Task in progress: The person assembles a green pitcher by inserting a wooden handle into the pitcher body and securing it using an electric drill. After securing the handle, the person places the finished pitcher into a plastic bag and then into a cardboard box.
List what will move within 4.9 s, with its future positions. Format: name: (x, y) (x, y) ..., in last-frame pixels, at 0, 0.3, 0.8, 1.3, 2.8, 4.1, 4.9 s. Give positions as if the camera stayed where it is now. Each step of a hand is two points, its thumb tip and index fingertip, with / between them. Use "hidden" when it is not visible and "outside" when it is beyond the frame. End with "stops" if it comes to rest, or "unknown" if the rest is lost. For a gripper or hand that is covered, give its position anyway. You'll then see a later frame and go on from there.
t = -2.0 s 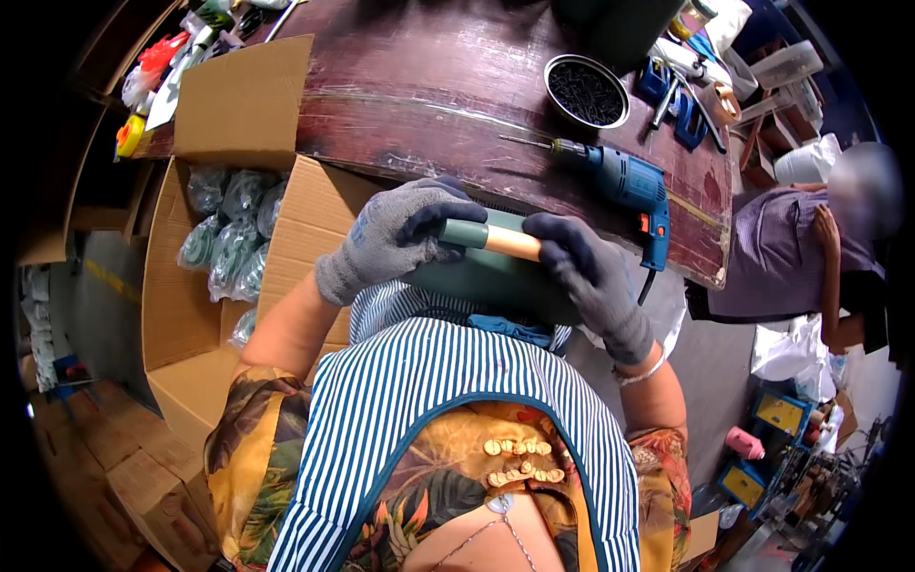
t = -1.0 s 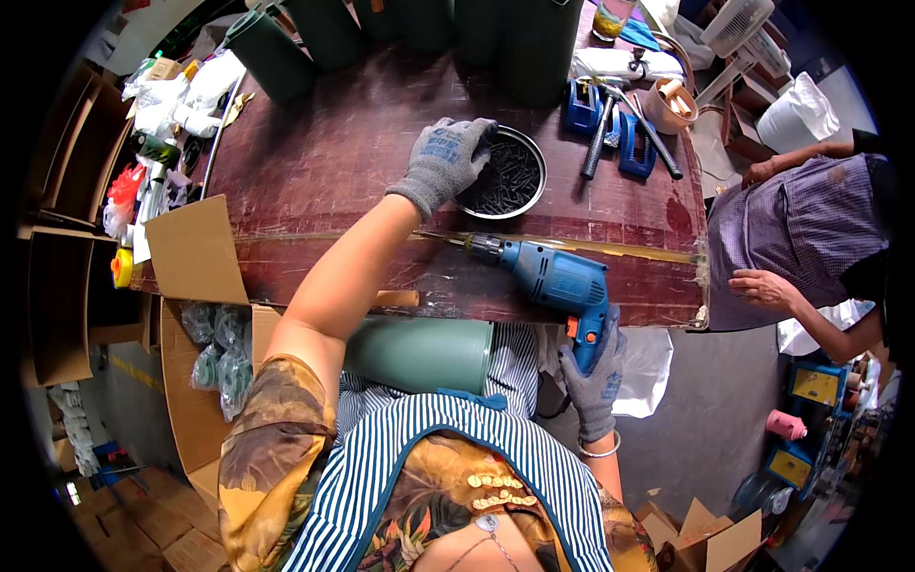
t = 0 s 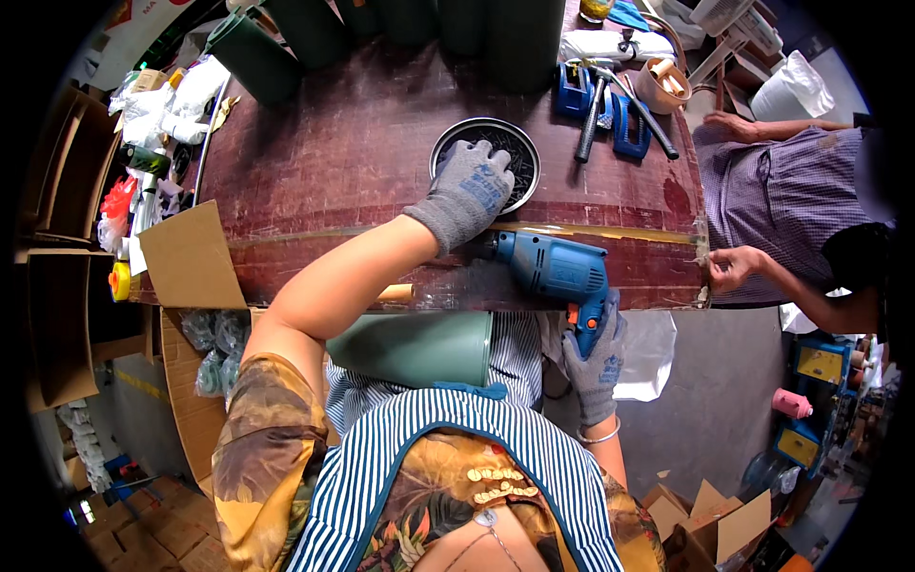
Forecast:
blue electric drill: (555, 266) (555, 266) (559, 265) (561, 278) (596, 296) (563, 287) (576, 260)
small black screw: hidden hidden hidden (404, 227) (453, 275) (443, 303) hidden
left hand: (492, 198)/(496, 183) (483, 177)/(482, 164) (499, 187)/(517, 172) (384, 224)/(396, 223) (388, 307)/(392, 279) (384, 305)/(395, 279) (365, 341)/(364, 312)
right hand: (568, 336)/(617, 292) (567, 337)/(615, 294) (567, 335)/(616, 292) (585, 354)/(572, 347) (651, 311)/(620, 327) (614, 297)/(586, 319) (617, 281)/(608, 270)

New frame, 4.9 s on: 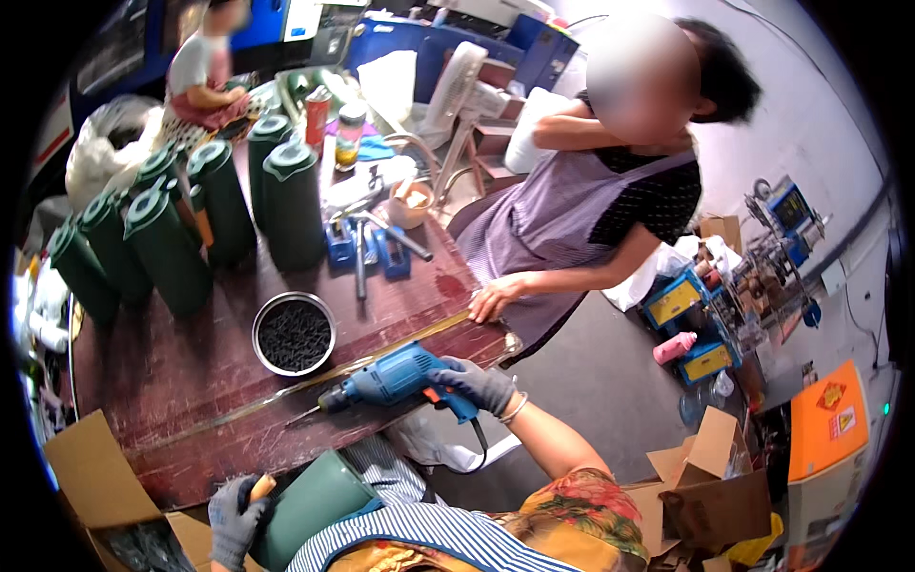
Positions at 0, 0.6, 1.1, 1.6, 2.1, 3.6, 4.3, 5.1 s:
green pitcher with wooden handle: (307, 508) (326, 491) (322, 509) (315, 510) (300, 522) (179, 456) (165, 409) (165, 409)
clear plastic bag: hidden hidden hidden hidden hidden hidden (488, 419) (470, 418)
left hand: (268, 505)/(256, 483) (289, 513)/(279, 488) (282, 509)/(268, 485) (271, 514)/(256, 486) (272, 519)/(257, 488) (189, 434)/(190, 425) (251, 429)/(252, 384) (416, 467)/(420, 420)
right hand: (433, 375)/(425, 371) (418, 378)/(440, 342) (315, 496)/(291, 458) (293, 501)/(277, 481) (295, 511)/(283, 490) (455, 439)/(460, 429) (504, 409)/(509, 405) (510, 443)/(514, 426)

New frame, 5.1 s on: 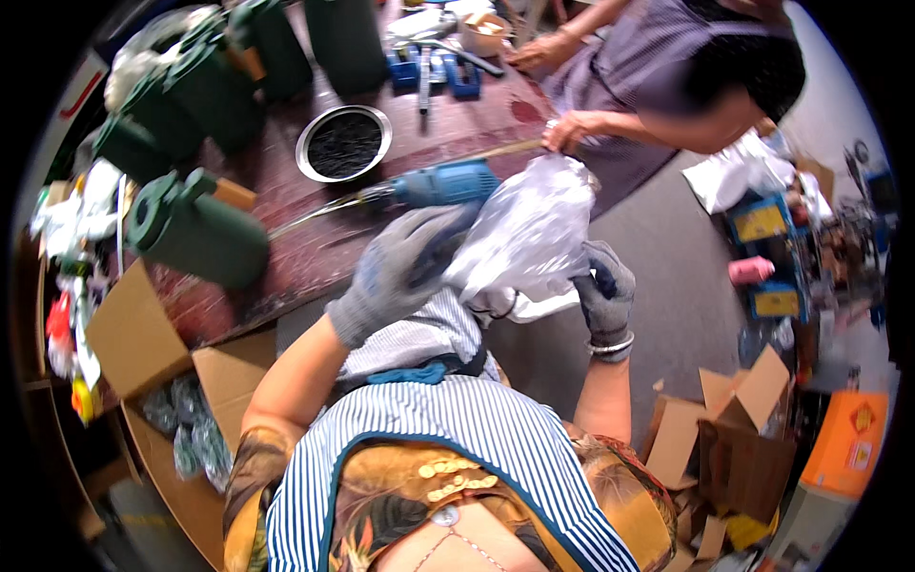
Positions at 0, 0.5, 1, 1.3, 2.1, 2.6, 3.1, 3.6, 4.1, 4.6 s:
green pitcher with wooden handle: (200, 232) (200, 232) (200, 232) (200, 232) (200, 232) (229, 236) (223, 240) (205, 556) (241, 479) (204, 475)
clear plastic bag: (526, 229) (387, 246) (337, 294) (317, 316) (199, 197) (230, 222) (233, 221) (205, 552) (242, 476) (203, 470)
left hand: (454, 275)/(465, 214) (328, 257)/(318, 204) (315, 233)/(331, 191) (271, 326)/(300, 245) (194, 245)/(192, 236) (185, 277)/(191, 251) (212, 191)/(212, 179) (205, 558)/(189, 548) (249, 464)/(239, 459) (214, 451)/(191, 445)
right hand: (570, 276)/(577, 255) (475, 268)/(474, 261) (435, 341)/(430, 248) (411, 205)/(394, 164) (276, 180)/(271, 175) (273, 244)/(293, 188) (283, 250)/(289, 210) (266, 349)/(251, 338) (299, 352)/(288, 332) (329, 323)/(309, 293)

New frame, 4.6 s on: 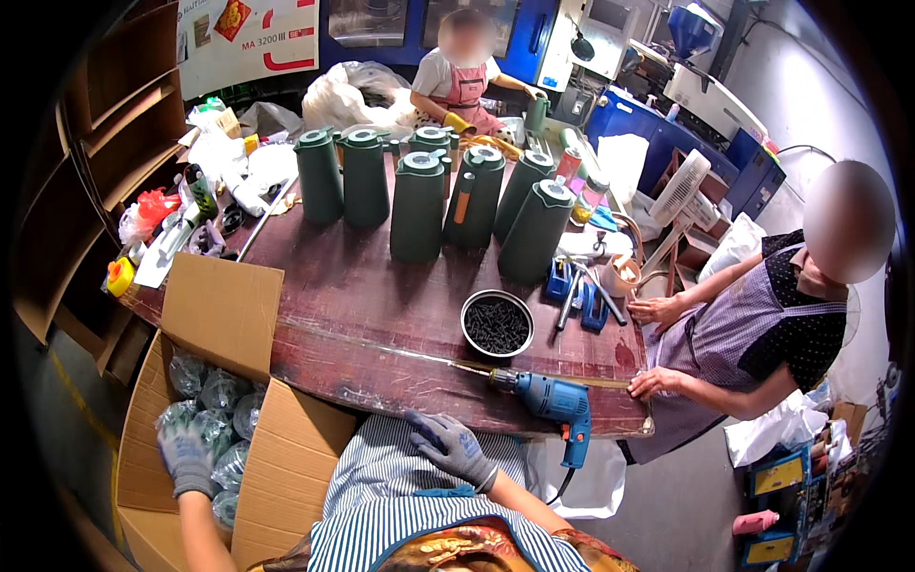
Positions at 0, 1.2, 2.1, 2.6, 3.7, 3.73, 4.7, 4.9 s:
green pitcher with wooden handle: (536, 230) (536, 230) (536, 230) (531, 233) (403, 455) (408, 457) (425, 463) (424, 450)
left hand: (216, 449)/(198, 426) (396, 373)/(393, 354) (394, 377)/(391, 356) (392, 378)/(390, 357) (382, 418)/(393, 399) (385, 426)/(395, 407) (382, 437)/(385, 417) (380, 413)/(380, 398)
right hand: (415, 445)/(412, 414) (566, 307)/(619, 267) (531, 224)/(587, 197) (530, 216)/(580, 205) (417, 457)/(400, 413) (419, 453)/(406, 406) (407, 435)/(411, 417) (447, 416)/(457, 382)

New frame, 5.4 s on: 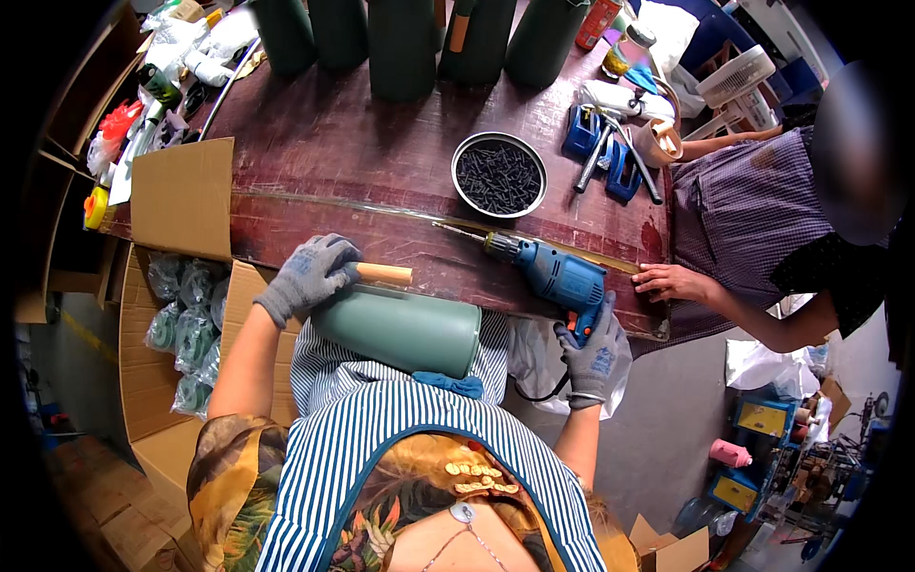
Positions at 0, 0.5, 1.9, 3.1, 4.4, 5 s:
blue electric drill: (563, 277) (545, 296) (542, 299) (569, 320) (539, 293) (558, 283)
small black screw: hidden hidden (416, 223) (433, 285) (426, 291) hidden
left hand: (352, 274)/(354, 253) (489, 168)/(478, 149) (404, 225)/(422, 215) (386, 283)/(399, 258) (385, 280)/(400, 257) (365, 308)/(368, 275)
right hand: (563, 326)/(615, 296) (542, 349)/(597, 315) (536, 360)/(583, 320) (622, 334)/(585, 344) (587, 313)/(554, 327) (600, 310)/(581, 303)

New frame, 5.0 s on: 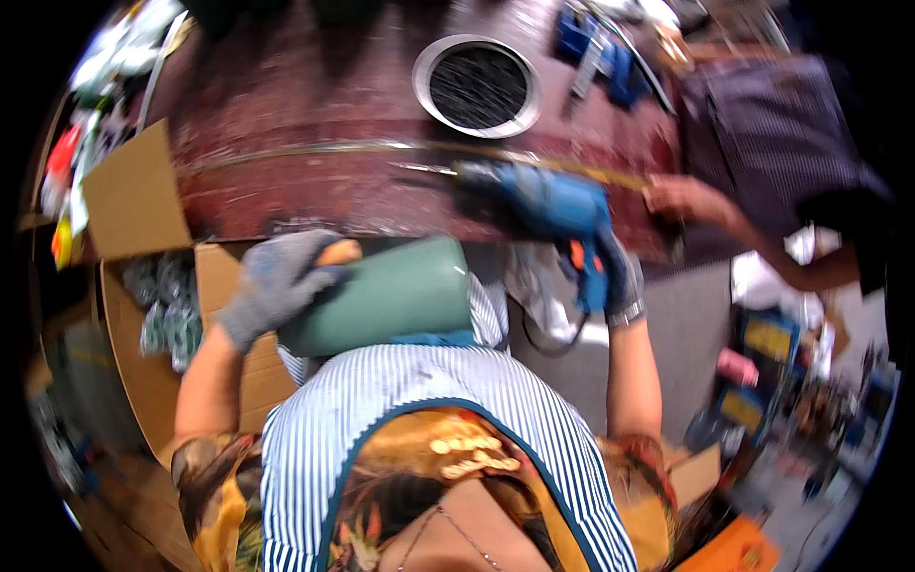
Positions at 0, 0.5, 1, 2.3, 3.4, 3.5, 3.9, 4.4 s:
green pitcher with wooden handle: (377, 296) (258, 178) (242, 162) stops
clear plastic bag: hidden hidden hidden (578, 298) (482, 161) (472, 163) (471, 242) (422, 295)
left hand: (332, 274)/(328, 234) (268, 142)/(300, 110) (420, 279)/(453, 255) (434, 214)/(437, 192) (433, 132)/(449, 98) (414, 132)/(429, 97) (484, 265)/(490, 146) (429, 251)/(434, 180)
right hand: (606, 230)/(583, 222) (585, 207)/(603, 203) (555, 273)/(562, 261) (605, 281)/(617, 273) (541, 278)/(555, 222) (602, 257)/(621, 212) (507, 254)/(553, 195) (452, 227)/(451, 185)

